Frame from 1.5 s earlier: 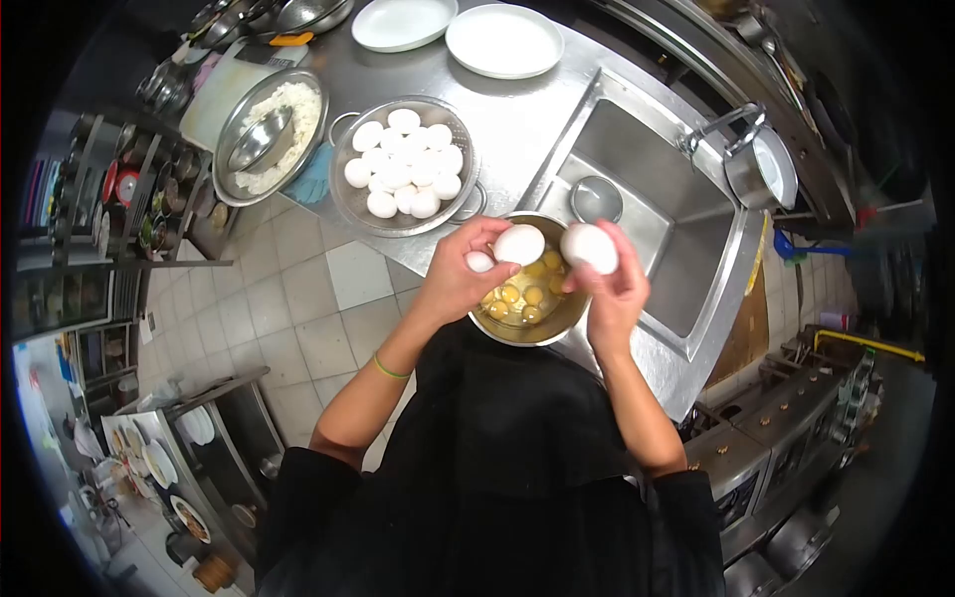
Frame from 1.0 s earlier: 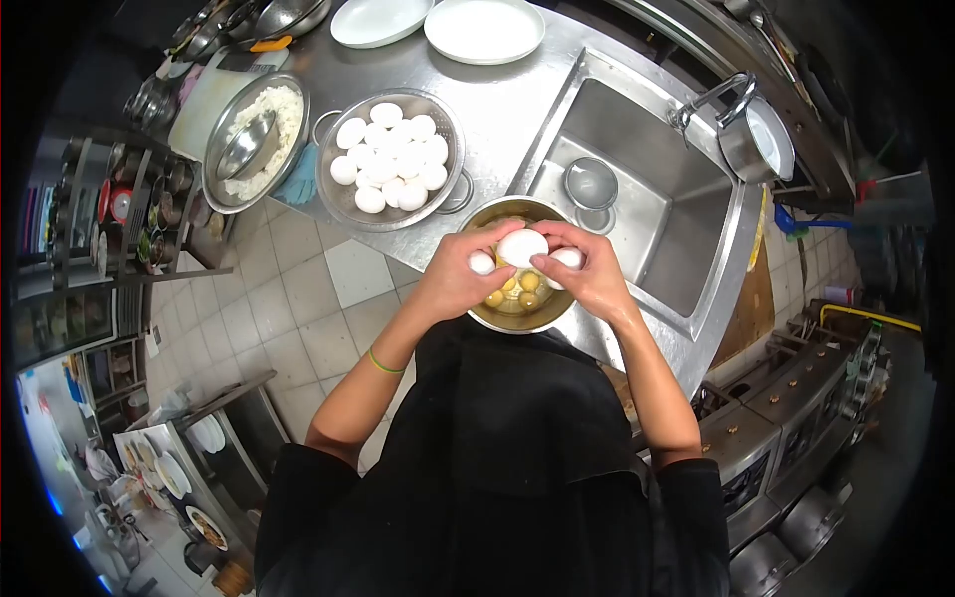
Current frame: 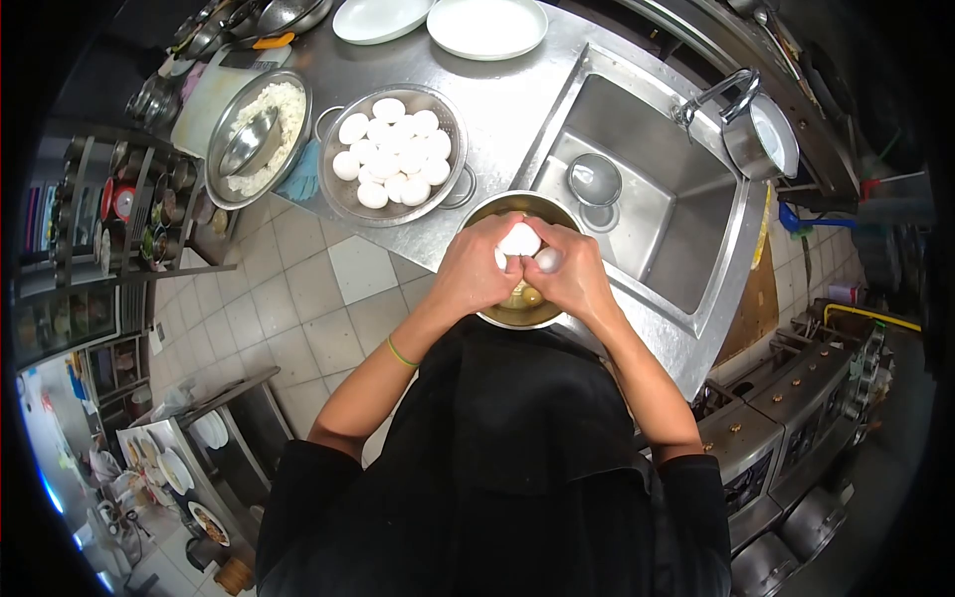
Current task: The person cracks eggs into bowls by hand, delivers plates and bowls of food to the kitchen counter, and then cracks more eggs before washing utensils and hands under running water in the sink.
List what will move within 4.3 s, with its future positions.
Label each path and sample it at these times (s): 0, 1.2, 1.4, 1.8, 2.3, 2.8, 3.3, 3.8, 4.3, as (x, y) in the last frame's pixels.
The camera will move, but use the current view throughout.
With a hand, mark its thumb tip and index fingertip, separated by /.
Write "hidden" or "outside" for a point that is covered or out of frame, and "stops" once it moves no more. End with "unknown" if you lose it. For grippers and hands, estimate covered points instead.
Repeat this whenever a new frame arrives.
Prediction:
white egg: (500, 260) (504, 240) (506, 248) (538, 248) (508, 248) (500, 250) (482, 249) (484, 228) (534, 272)
white egg: (548, 260) (827, 262) (759, 259) (568, 271) (564, 240) (539, 234) (542, 231) (866, 246) hidden
left hand: (513, 248)/(525, 211) (503, 249)/(508, 212) (502, 263)/(510, 224) (545, 268)/(551, 220) (513, 243)/(519, 225) (530, 249)/(529, 216) (504, 245)/(501, 215) (493, 239)/(493, 189) (546, 287)/(523, 256)
right hand: (533, 256)/(530, 217) (837, 236)/(849, 240) (770, 248)/(763, 237) (552, 279)/(573, 241) (578, 231)/(559, 213) (546, 248)/(544, 211) (564, 246)/(540, 208) (858, 246)/(887, 250) (565, 305)/(563, 265)

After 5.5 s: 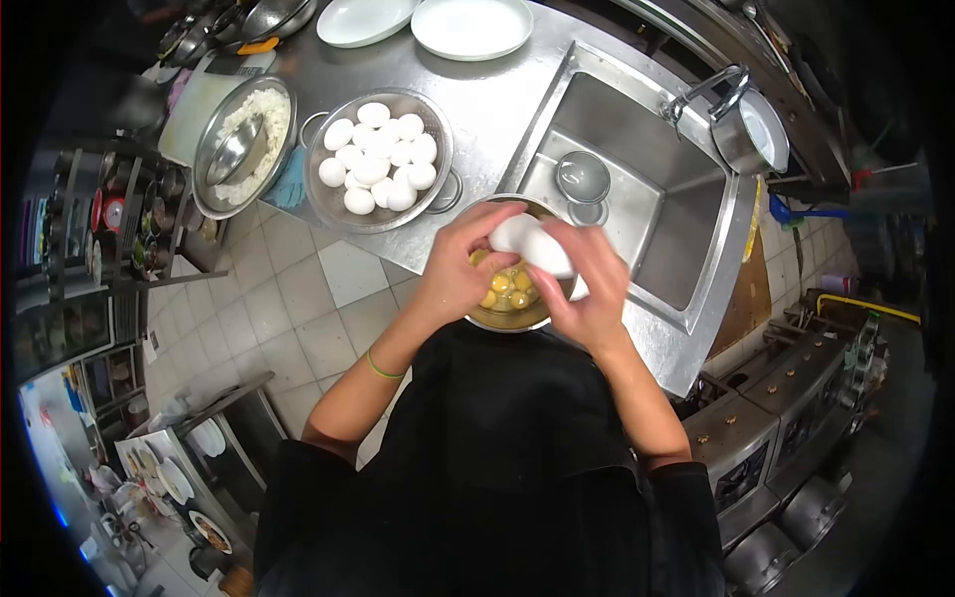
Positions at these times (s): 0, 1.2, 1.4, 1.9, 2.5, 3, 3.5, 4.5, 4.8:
white egg: (546, 252) (532, 232) (524, 234) (882, 270) hidden hidden hidden hidden hidden
white egg: (513, 234) (481, 256) (474, 255) (459, 244) (537, 278) (583, 252) (587, 238) (531, 232) (527, 232)
white egg: hidden hidden hidden hidden hidden (387, 137) (502, 227) (494, 250) (486, 247)
left hand: (510, 247)/(521, 203) (500, 247)/(507, 211) (502, 251)/(506, 214) (460, 246)/(459, 199) (507, 261)/(503, 215) (391, 153)/(392, 120) (495, 244)/(511, 198) (517, 245)/(522, 209) (516, 247)/(520, 211)
right hand: (539, 257)/(551, 220) (548, 246)/(540, 208) (550, 251)/(523, 221) (878, 269)/(895, 280) (527, 299)/(529, 255) (581, 259)/(586, 221) (591, 242)/(600, 200) (548, 245)/(542, 210) (547, 251)/(522, 221)

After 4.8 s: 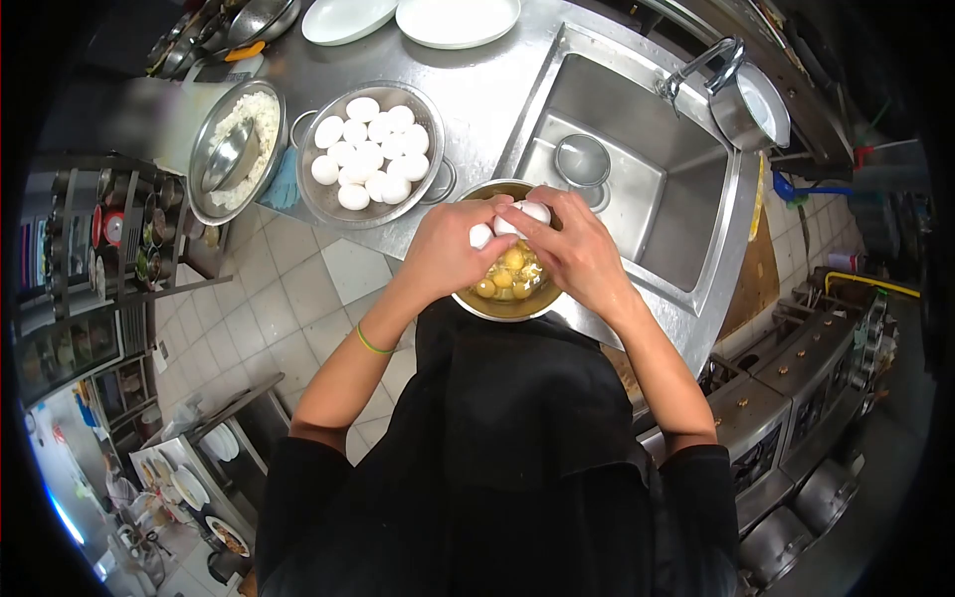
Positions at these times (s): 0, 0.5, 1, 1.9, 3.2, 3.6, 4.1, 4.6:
white egg: (522, 216) (912, 250) hidden hidden hidden hidden hidden hidden
white egg: (480, 234) (478, 226) (536, 272) (581, 244) (559, 252) (857, 258) (611, 239) (215, 364)
white egg: hidden hidden hidden (494, 189) (514, 229) (871, 225) hidden hidden
left hand: (512, 233)/(514, 195) (484, 241)/(489, 202) (527, 271)/(512, 231) (499, 210)/(500, 159) (497, 248)/(515, 165) (433, 262)/(382, 191) (358, 322)/(373, 284) (212, 353)/(217, 350)
right hand: (544, 235)/(516, 206) (913, 258)/(922, 261) (530, 294)/(531, 241) (550, 253)/(585, 199) (547, 246)/(519, 194) (861, 225)/(885, 229) (576, 228)/(578, 205) (185, 233)/(179, 215)

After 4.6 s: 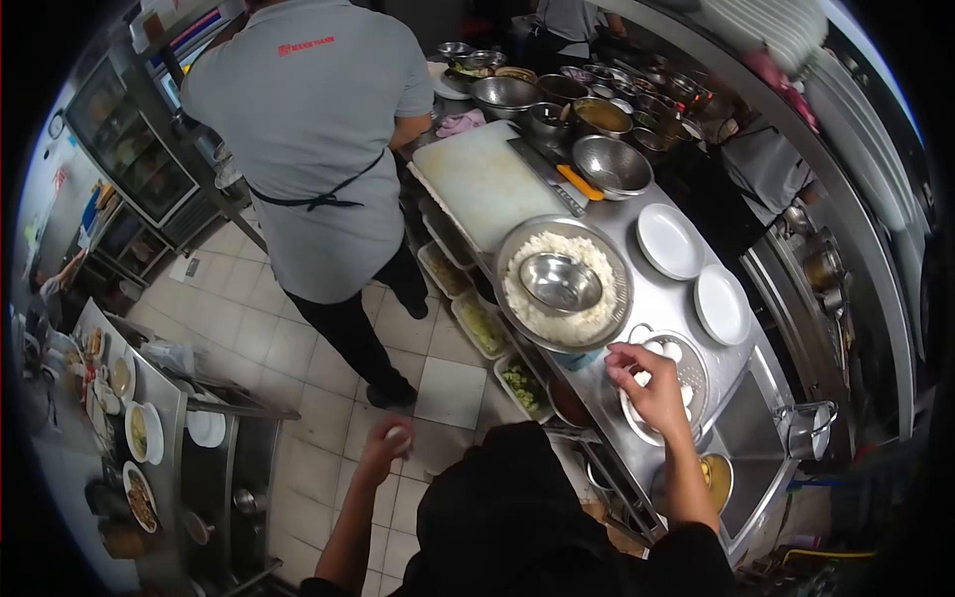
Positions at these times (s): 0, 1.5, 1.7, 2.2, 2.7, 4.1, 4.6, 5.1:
small steel bowl: hidden (444, 45) (444, 45) (448, 45) hidden hidden (406, 101) (499, 82)
left hand: (406, 427)/(409, 426) (349, 371)/(342, 360) (335, 303)/(332, 299) (295, 256)/(294, 261) (285, 267)/(285, 273) unknown
right hand: (613, 369)/(612, 346) (391, 78)/(390, 76) (448, 28)/(448, 27) (448, 51)/(449, 53) (472, 40)/(478, 41) unknown

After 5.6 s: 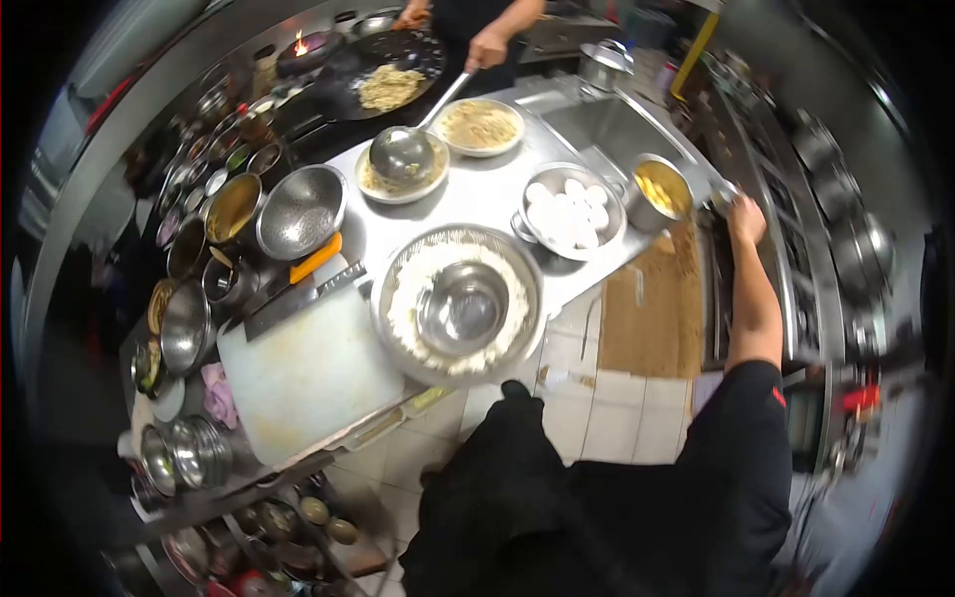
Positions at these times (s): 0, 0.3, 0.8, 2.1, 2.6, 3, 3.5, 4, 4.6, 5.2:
small steel bowl: (724, 197) (672, 166) (601, 158) stops
tan clay pot of food: (160, 303) (160, 303) (160, 303) (184, 282) (141, 284) (137, 301) outside outside outside outside
left hand: (415, 566)/(404, 555) (450, 561)/(436, 556) (487, 560)/(466, 561) (432, 573)/(434, 572) (440, 579)/(441, 574) (466, 545)/(460, 542) (556, 539)/(551, 539) outside outside outside
right hand: (729, 198)/(733, 195) (683, 163)/(684, 161) (604, 109)/(608, 106) (165, 285)/(162, 283) (131, 283)/(131, 275) (121, 282)/(123, 279) outside outside outside outside

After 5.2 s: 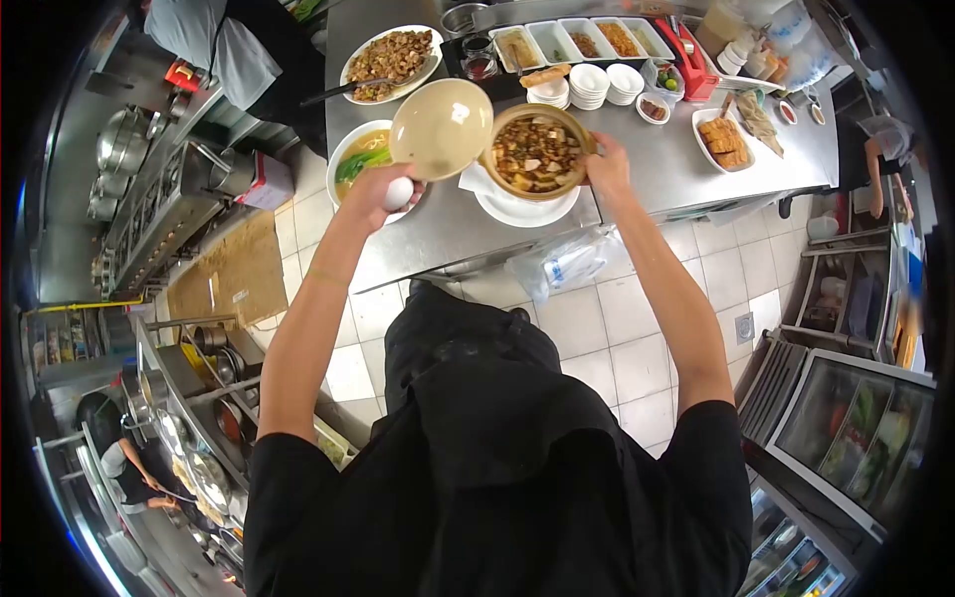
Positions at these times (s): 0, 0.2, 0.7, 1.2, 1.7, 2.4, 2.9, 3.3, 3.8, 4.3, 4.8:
white egg: (397, 193) (374, 258) (360, 313) (246, 385) (200, 418) (152, 405) (138, 391) (114, 392) (133, 392) (142, 399) (141, 400)
white egg: hidden hidden hidden hidden hidden hidden (174, 433) (135, 402) (138, 395) (145, 399) (145, 400)
tan clay pot of food: (536, 151) (508, 155) (527, 167) (429, 197) hidden hidden hidden hidden hidden hidden hidden
beige clay pot lid: (442, 130) (410, 193) (380, 259) (415, 225) hidden hidden hidden hidden hidden hidden hidden
left hand: (414, 161)/(421, 168) (382, 226)/(392, 233) (363, 288)/(373, 295) (403, 306)/(409, 301) (202, 416)/(197, 412) (151, 411)/(154, 408) (176, 434)/(174, 436) (135, 398)/(135, 407) (136, 399)/(139, 400) stops
right hand: (582, 152)/(584, 128) (552, 154)/(554, 132) (582, 156)/(587, 131) (510, 354)/(514, 346) (304, 315)/(312, 312) (157, 402)/(154, 407) (136, 392)/(139, 394) (119, 392)/(112, 398) (130, 395)/(134, 394) (141, 395)/(142, 401) (138, 390)/(136, 404)

